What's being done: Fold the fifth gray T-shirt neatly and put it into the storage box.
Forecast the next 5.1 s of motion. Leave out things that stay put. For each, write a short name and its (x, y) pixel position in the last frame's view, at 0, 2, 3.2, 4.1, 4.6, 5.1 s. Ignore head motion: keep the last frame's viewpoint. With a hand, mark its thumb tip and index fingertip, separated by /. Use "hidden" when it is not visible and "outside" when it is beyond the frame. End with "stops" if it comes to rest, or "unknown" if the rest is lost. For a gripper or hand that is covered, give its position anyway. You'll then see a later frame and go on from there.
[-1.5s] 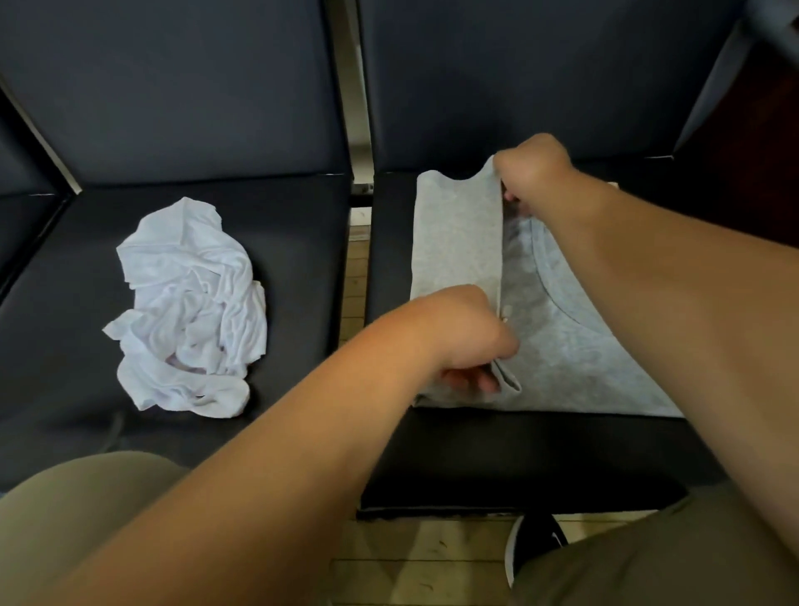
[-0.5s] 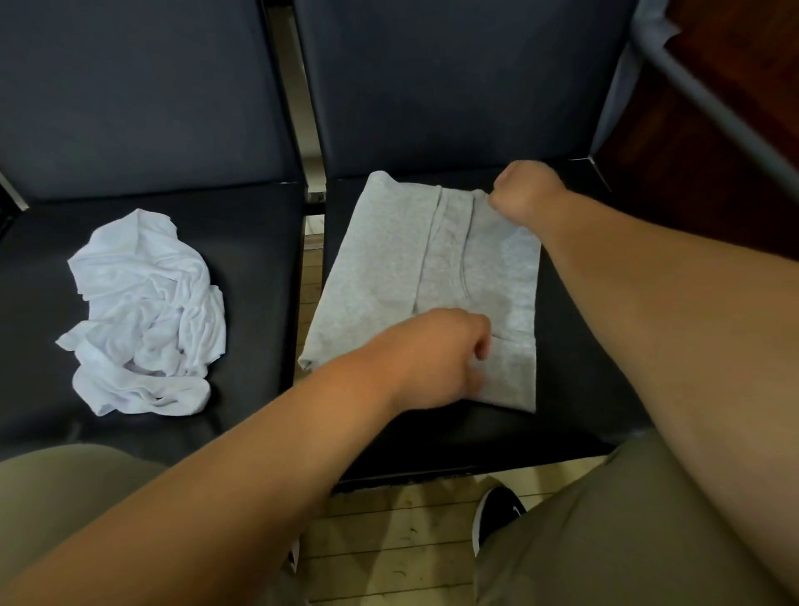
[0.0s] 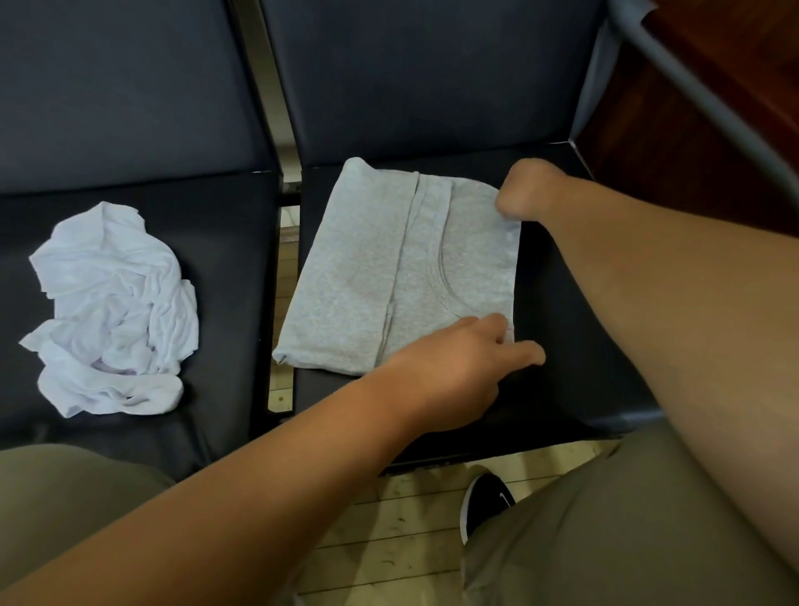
gray T-shirt: (406, 269) (363, 268) (395, 304) (385, 275) (384, 284) (400, 263)
left hand: (484, 371)/(538, 351) (309, 321)/(280, 331) (320, 304)/(333, 352) (319, 259)/(328, 261) (359, 272)/(330, 270) (369, 254)/(370, 231)
right hand: (514, 204)/(516, 207) (391, 164)/(382, 168) (446, 303)/(419, 317) (409, 243)/(413, 240) (383, 256)/(402, 256) (416, 241)/(421, 221)

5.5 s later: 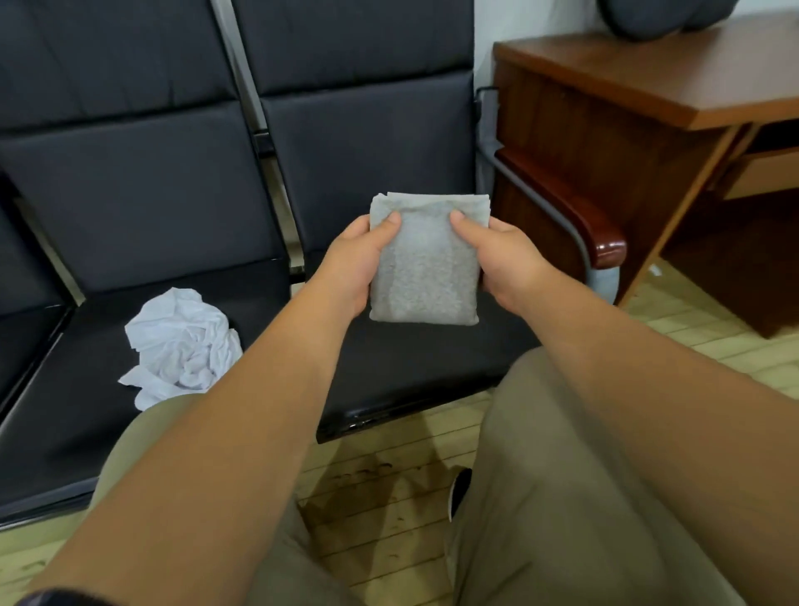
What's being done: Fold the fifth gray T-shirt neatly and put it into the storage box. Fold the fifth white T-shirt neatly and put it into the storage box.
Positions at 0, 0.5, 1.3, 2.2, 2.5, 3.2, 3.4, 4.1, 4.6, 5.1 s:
gray T-shirt: (426, 260) (605, 250) (798, 445) (694, 520) (694, 520) hidden hidden hidden hidden hidden
white T-shirt: (181, 346) (181, 346) (181, 346) (181, 346) (181, 346) (181, 346) (181, 346) (181, 346) (178, 335) (229, 331)
left hand: (401, 216)/(402, 223) (617, 181)/(607, 197) outside (766, 416)/(732, 415) (695, 355)/(682, 359) (349, 287)/(346, 290) (277, 307)/(280, 315) (210, 391)/(215, 370) (238, 347)/(225, 347) (212, 290)/(219, 299)
right hand: (451, 215)/(445, 220) (678, 202)/(667, 214) outside (784, 474)/(765, 478) (706, 376)/(686, 381) (380, 267)/(373, 268) (307, 278)/(298, 283) (256, 326)/(254, 334) (258, 330)/(259, 343) (256, 290)/(248, 334)

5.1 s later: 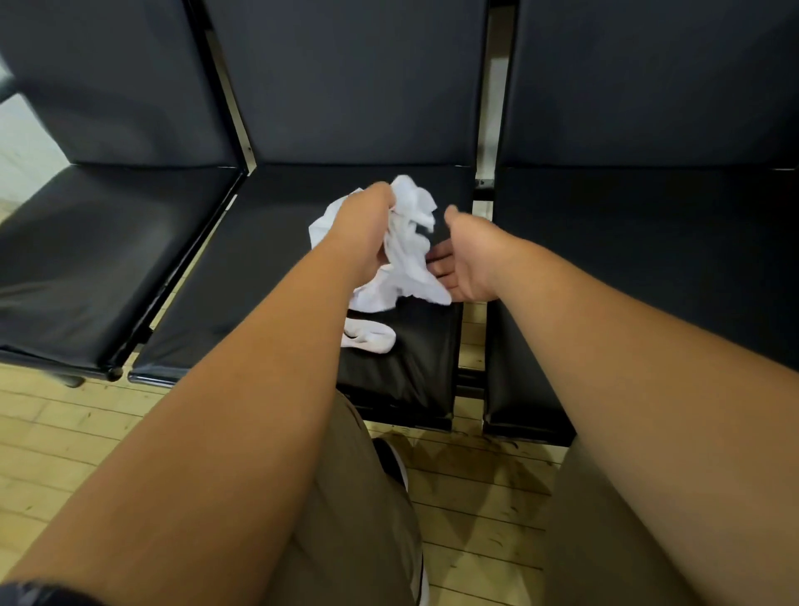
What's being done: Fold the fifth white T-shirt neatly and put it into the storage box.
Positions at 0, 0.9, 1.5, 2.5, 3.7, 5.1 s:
white T-shirt: (397, 256) (414, 299) (408, 281) (419, 262) hidden outside
left hand: (401, 205)/(399, 216) (424, 240)/(431, 179) (429, 227)/(411, 219) (355, 189)/(354, 190) unknown
right hand: (447, 215)/(420, 269) (420, 206)/(425, 195) (456, 177)/(471, 179) (528, 177)/(536, 188) unknown

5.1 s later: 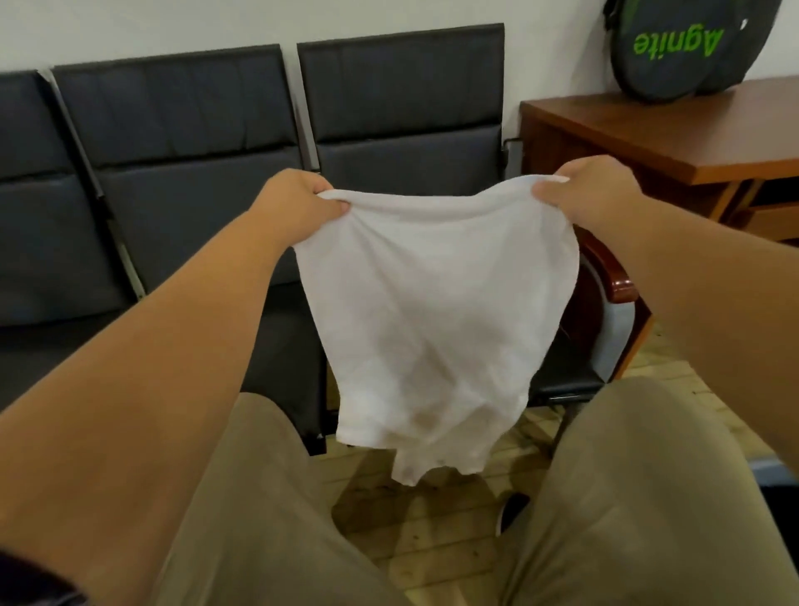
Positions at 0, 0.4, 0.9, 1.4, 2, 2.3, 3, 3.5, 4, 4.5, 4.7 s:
white T-shirt: (437, 319) (437, 325) (441, 332) (444, 356) (446, 349) stops
left hand: (346, 202)/(343, 206) (339, 230)/(330, 238) (350, 271)/(351, 272) (362, 277)/(357, 276) (416, 307)/(404, 294) (416, 311)/(405, 295) (416, 310)/(405, 294) (425, 344)/(413, 326) (426, 356)/(413, 335) (428, 338)/(409, 328) (426, 318)/(411, 306)
right hand: (541, 181)/(548, 190) (542, 209)/(554, 221) (510, 247)/(507, 251) (490, 256)/(496, 259) (467, 292)/(486, 287) (476, 292)/(495, 283) (469, 290)/(483, 282) (471, 338)/(489, 324) (474, 341)/(493, 320) (473, 336)/(495, 322) (466, 320)/(485, 305)

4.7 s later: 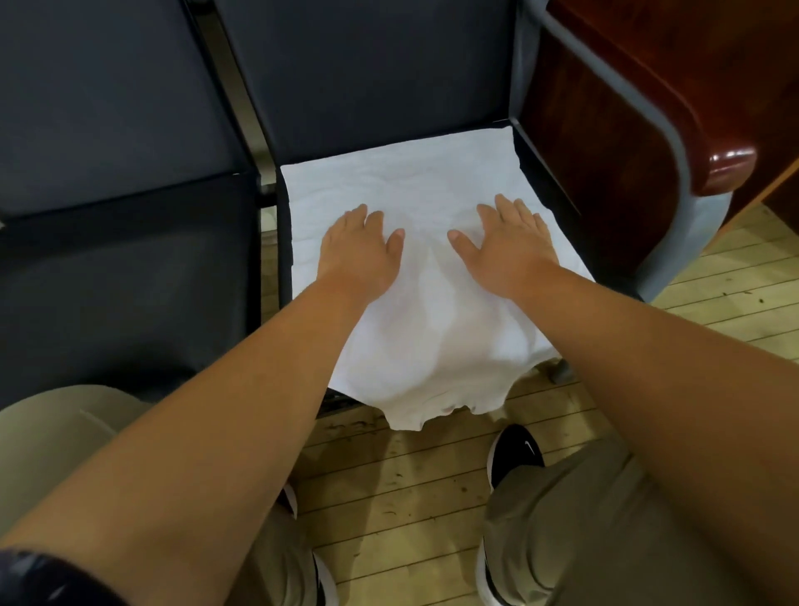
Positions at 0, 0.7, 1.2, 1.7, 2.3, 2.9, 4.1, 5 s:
white T-shirt: (428, 275) (428, 275) (428, 275) (428, 275) (428, 275) (426, 289) (432, 242) (403, 204)
left hand: (395, 229)/(373, 209) (385, 211)/(366, 186) (384, 255)/(359, 225) (394, 325)/(371, 292) (406, 434)/(368, 419) (428, 451)/(413, 427) (364, 195)/(380, 177) (345, 179)/(345, 168)
right hand: (457, 230)/(485, 202) (433, 200)/(455, 171) (450, 240)/(476, 200) (501, 307)/(528, 288) (503, 399)/(521, 385) (513, 421)/(526, 397) (507, 155)/(493, 161) (452, 156)/(445, 144)

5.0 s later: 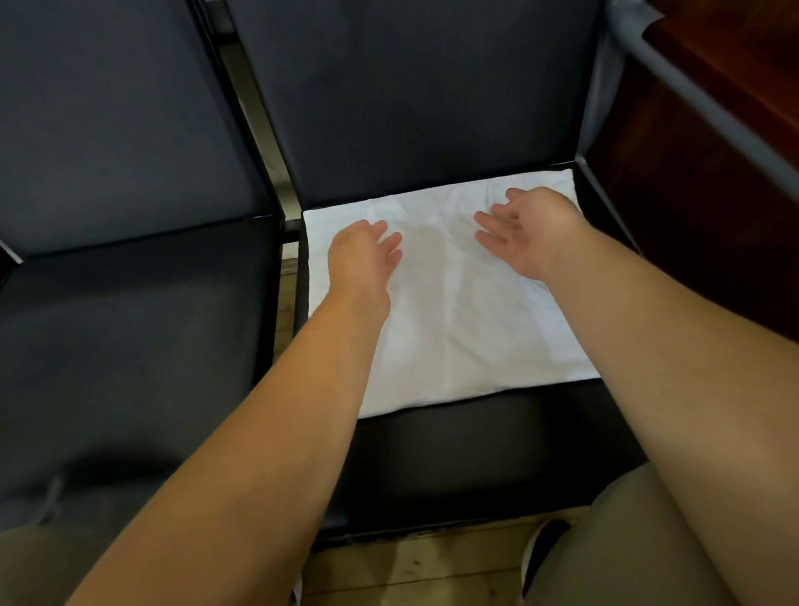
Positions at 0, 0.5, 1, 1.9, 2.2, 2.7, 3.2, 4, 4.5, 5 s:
white T-shirt: (449, 300) (449, 300) (449, 300) (449, 300) (449, 300) (449, 300) (400, 260) (389, 315) (443, 309) (463, 302)
left hand: (376, 245)/(377, 227) (528, 347)/(539, 329) (533, 360)/(538, 324) (313, 378)/(312, 379) (301, 376)/(305, 362) (329, 400)/(298, 401) (315, 409)/(318, 398) (256, 406)/(254, 398) (362, 385)/(356, 365) (441, 372)/(427, 379)
right hand: (508, 220)/(500, 200) (572, 271)/(571, 275) (626, 304)/(628, 305) (404, 340)/(409, 330) (398, 341)/(410, 329) (365, 284)/(370, 295) (282, 249)/(325, 212) (304, 193)/(308, 196) (374, 172)/(367, 166) (416, 193)/(415, 191)

